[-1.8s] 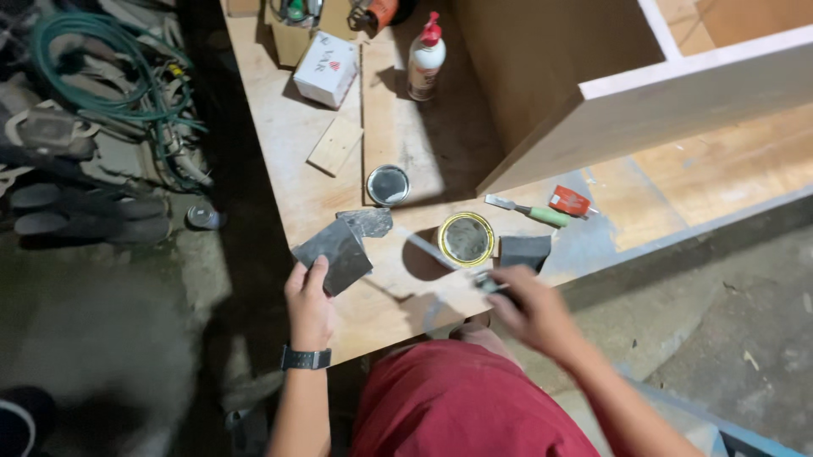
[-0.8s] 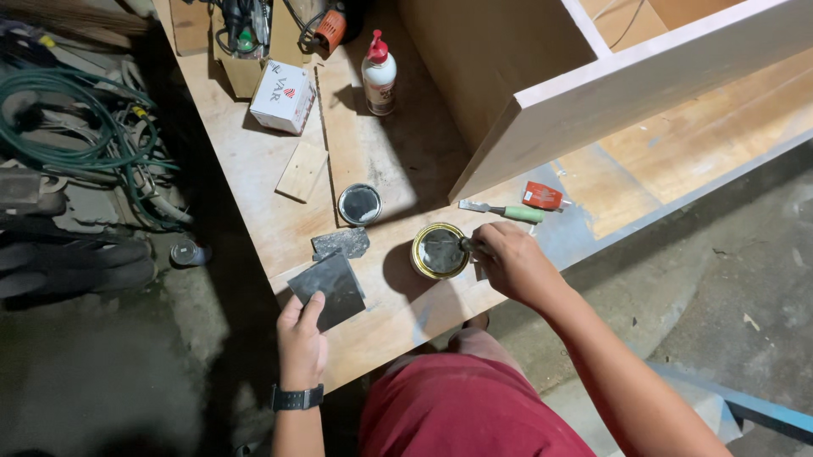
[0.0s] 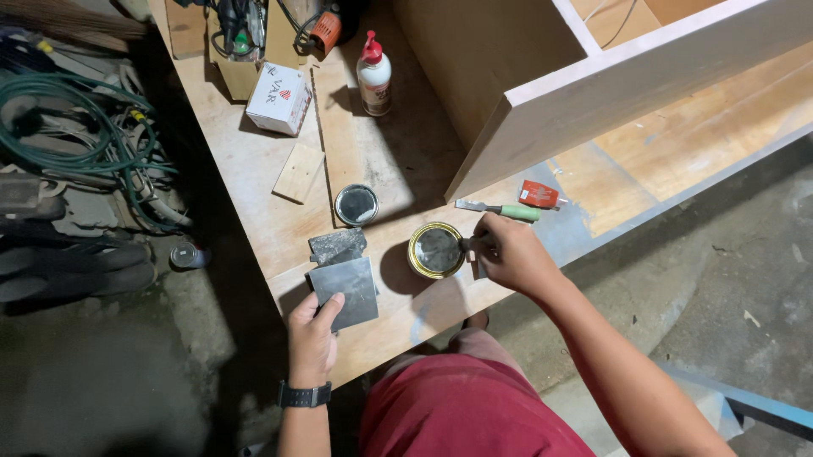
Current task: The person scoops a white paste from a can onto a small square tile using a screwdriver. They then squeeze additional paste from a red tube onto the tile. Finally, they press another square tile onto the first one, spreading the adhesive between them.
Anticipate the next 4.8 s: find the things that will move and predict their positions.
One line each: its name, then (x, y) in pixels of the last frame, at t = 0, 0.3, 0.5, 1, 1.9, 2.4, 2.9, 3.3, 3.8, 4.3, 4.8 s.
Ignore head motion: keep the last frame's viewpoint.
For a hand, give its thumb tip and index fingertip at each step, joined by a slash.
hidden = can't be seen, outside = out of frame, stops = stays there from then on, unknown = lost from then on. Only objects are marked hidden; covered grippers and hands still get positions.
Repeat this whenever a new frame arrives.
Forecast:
stack of gray square plates: (344, 293) (347, 292) (350, 288) (374, 276) (406, 281) (420, 281) stops
long screwdriver: (466, 245) (469, 247) (481, 247) (529, 249) (508, 267) (519, 264) (517, 263) (514, 262) (518, 258) (521, 272) (522, 263)
left hand: (340, 296)/(343, 284) (342, 294)/(346, 281) (345, 290)/(348, 277) (370, 271)/(370, 264) (405, 278)/(402, 272) (420, 282)/(418, 278) (415, 285)/(415, 286) (413, 289)/(411, 291) (407, 288)/(407, 290) (411, 283)/(410, 283) (411, 282)/(411, 286)
right hand: (480, 249)/(481, 242) (482, 248)/(484, 243) (503, 245)/(513, 241) (569, 250)/(579, 238) (554, 277)/(544, 253) (555, 277)/(539, 253) (552, 273)/(535, 250) (549, 270)/(531, 248) (550, 265)/(534, 247) (543, 290)/(530, 262) (554, 269)/(541, 257)

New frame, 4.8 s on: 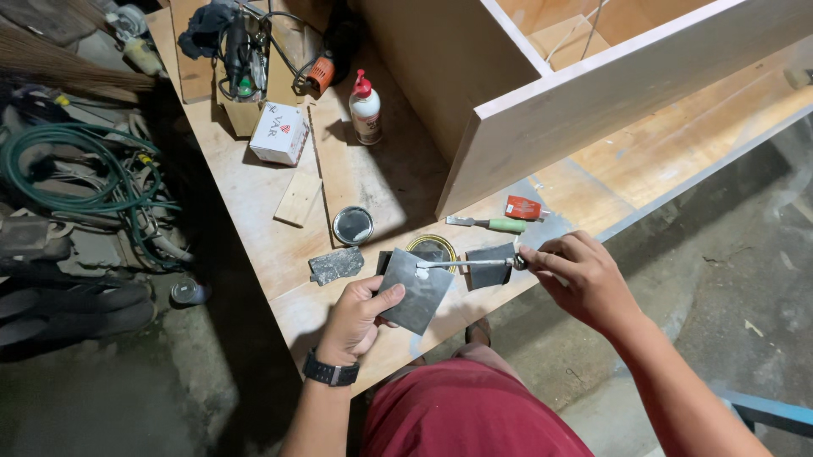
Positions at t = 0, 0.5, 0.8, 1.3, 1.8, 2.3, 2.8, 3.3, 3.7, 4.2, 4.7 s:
stack of gray square plates: (414, 291) (404, 281) (375, 292) (343, 301) (350, 304) (357, 301) (362, 289) (367, 289) (360, 294) (371, 284) (365, 289)
long screwdriver: (507, 261) (539, 214) (544, 220) (511, 256) (455, 255) (451, 250) (481, 252) (458, 251) (462, 258) (478, 255) (458, 267)
left hand: (406, 286)/(406, 291) (398, 279)/(398, 279) (368, 295)/(372, 285) (336, 303)/(341, 300) (343, 306)/(348, 304) (349, 303)/(354, 297) (355, 291)/(359, 277) (361, 285)/(361, 275) (356, 292)/(356, 282) (368, 282)/(368, 274) (362, 286)/(361, 278)
right hand: (537, 265)/(523, 254) (550, 229)/(557, 219) (543, 249)/(540, 242) (533, 275)/(527, 255) (474, 256)/(474, 261) (474, 264)/(470, 264) (508, 259)/(493, 251) (471, 263)/(467, 261) (482, 264)/(476, 257) (500, 265)/(493, 256) (471, 277)/(470, 274)

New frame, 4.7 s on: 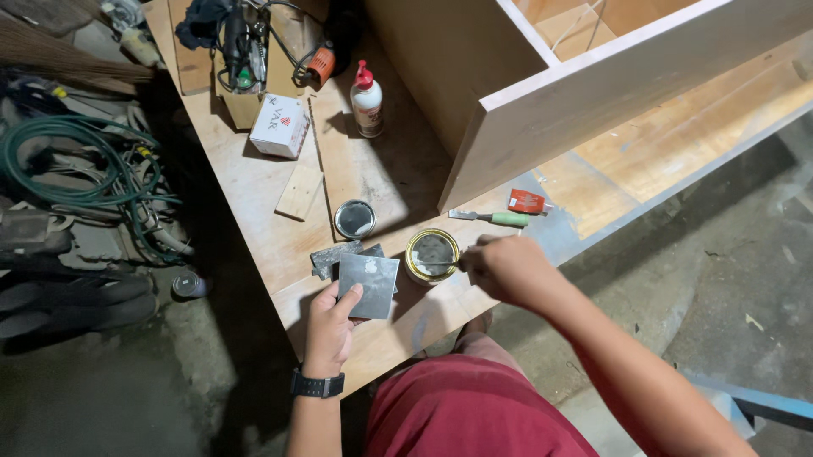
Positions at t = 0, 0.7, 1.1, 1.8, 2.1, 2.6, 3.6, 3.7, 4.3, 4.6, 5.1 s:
stack of gray square plates: (367, 286) (393, 284) (407, 295) (418, 306) (417, 304) (420, 300) (416, 300) (416, 300) (408, 304) (411, 305) (389, 293)
long screwdriver: (461, 264) (490, 266) (487, 271) (504, 276) (503, 267) (507, 274) (504, 272) (500, 270) (488, 277) (490, 278) (503, 230)
left hand: (364, 283)/(363, 274) (385, 281)/(386, 273) (402, 294)/(403, 291) (412, 303)/(414, 308) (412, 302)/(414, 308) (412, 298)/(415, 302) (412, 296)/(415, 298) (412, 296)/(415, 297) (403, 300)/(402, 304) (405, 300)/(406, 303) (384, 291)/(386, 284)
right hand: (474, 274)/(473, 271) (531, 281)/(520, 258) (522, 276)/(513, 257) (532, 273)/(513, 254) (529, 269)/(512, 248) (535, 286)/(522, 262) (531, 285)/(521, 265) (530, 281)/(518, 261) (519, 285)/(495, 259) (523, 277)/(498, 258) (528, 242)/(520, 220)

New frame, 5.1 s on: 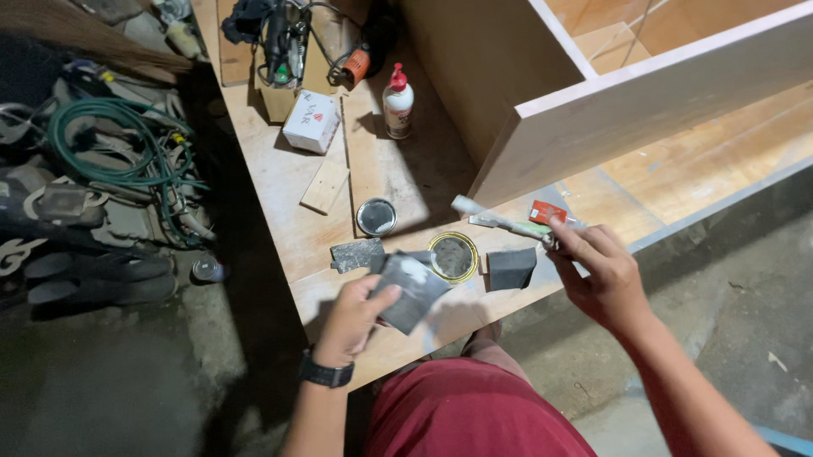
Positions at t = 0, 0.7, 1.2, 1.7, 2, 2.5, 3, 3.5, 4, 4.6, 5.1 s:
stack of gray square plates: (408, 291) (319, 314) (337, 333) (359, 328) (356, 321) (352, 296) (358, 273) (379, 292) (407, 293) (458, 301) (458, 303)
long screwdriver: (533, 232) (374, 290) (363, 263) (372, 266) stops
round metal can lid: (376, 216) (376, 216) (376, 216) (376, 217) (375, 218) (443, 233) (451, 255) stops
green-handled chisel: (509, 226) (509, 226) (509, 226) (509, 226) (509, 226) (509, 226) (509, 226) (509, 226) (503, 227) (521, 226) (457, 214)
left hand: (403, 288)/(405, 282) (309, 315)/(311, 311) (325, 337)/(332, 331) (348, 328)/(354, 326) (345, 321)/(353, 318) (341, 296)/(345, 291) (350, 270)/(350, 269) (370, 286)/(372, 286) (399, 293)/(403, 295) (448, 315)/(443, 316) (450, 314)/(446, 318)
right hand: (551, 250)/(545, 227) (394, 310)/(401, 296) (392, 282)/(382, 273) (387, 200)/(397, 207) (381, 201)/(389, 210) (461, 254)/(470, 260) (466, 278)/(469, 284) (463, 266)/(462, 227) (512, 232)/(507, 226) (507, 238)/(504, 223) (452, 220)/(454, 212)

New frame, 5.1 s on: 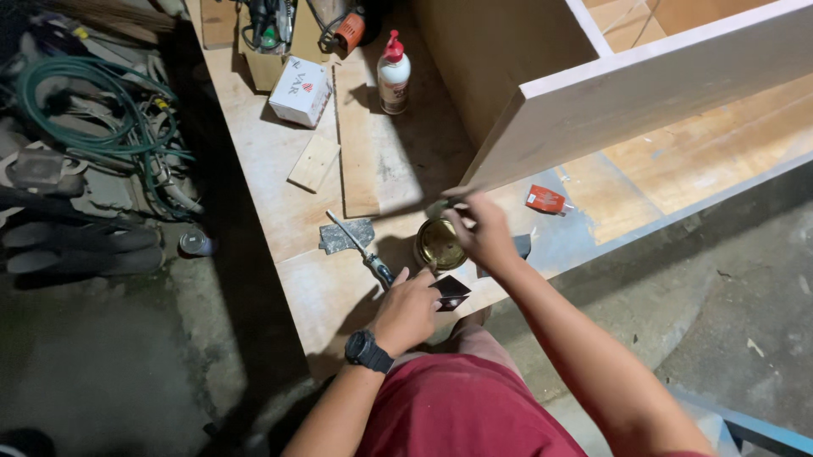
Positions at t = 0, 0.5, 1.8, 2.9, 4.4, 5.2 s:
stack of gray square plates: (448, 293) (421, 305) (411, 307) (427, 301) (419, 302) (414, 299)
green-handled chisel: (451, 203) (427, 221) (438, 244) (488, 239) (489, 240) (524, 217)
left hand: (439, 304)/(436, 308) (410, 319)/(407, 319) (398, 315)/(401, 316) (414, 309)/(414, 310) (407, 312)/(406, 313) (404, 310)/(406, 311)
right hand: (445, 209)/(448, 201) (422, 234)/(420, 224) (425, 253)/(428, 252) (489, 248)/(484, 234) (488, 247)/(485, 231) (526, 234)/(527, 219)

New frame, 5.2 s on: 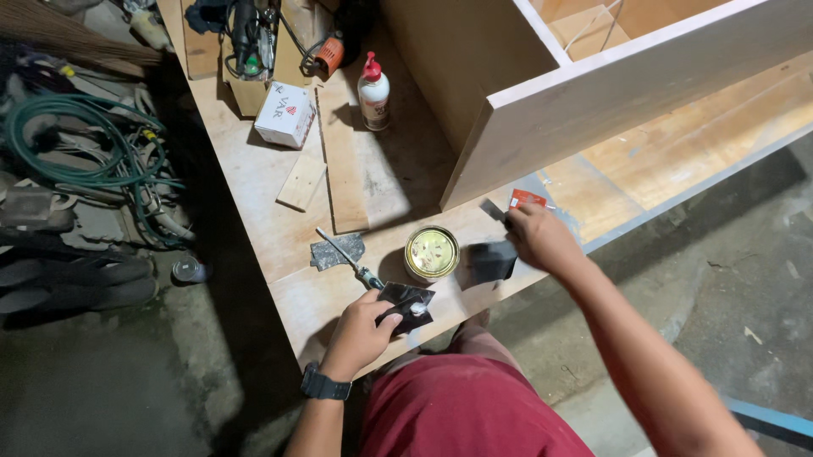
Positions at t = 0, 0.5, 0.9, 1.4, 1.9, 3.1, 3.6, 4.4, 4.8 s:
stack of gray square plates: (405, 307) (449, 294) (508, 285) (590, 259) (612, 254) (553, 275) (565, 269) (545, 262) (543, 262)
green-handled chisel: (507, 220) (483, 225) (491, 224) stops
red squeeze tube: (528, 199) (528, 199) (520, 201) (569, 207) (639, 212) (582, 242) (596, 230) (563, 232) (558, 232)
small translucent tube cap: hidden hidden hidden hidden (614, 213) (575, 243) (580, 230) (539, 217) (578, 203)
left hand: (397, 319)/(398, 320) (440, 307)/(438, 311) (490, 298)/(487, 306) (583, 262)/(573, 265) (601, 254)/(593, 255) (547, 268)/(538, 287) (550, 263)/(551, 282) (537, 270)/(535, 280) (533, 270)/(529, 282)
right hand: (512, 237)/(511, 222) (489, 232)/(485, 224) (530, 218)/(522, 194) (562, 218)/(552, 207) (606, 231)/(601, 208) (570, 232)/(571, 241) (585, 248)/(562, 217) (538, 228)/(539, 203) (632, 212)/(608, 172)

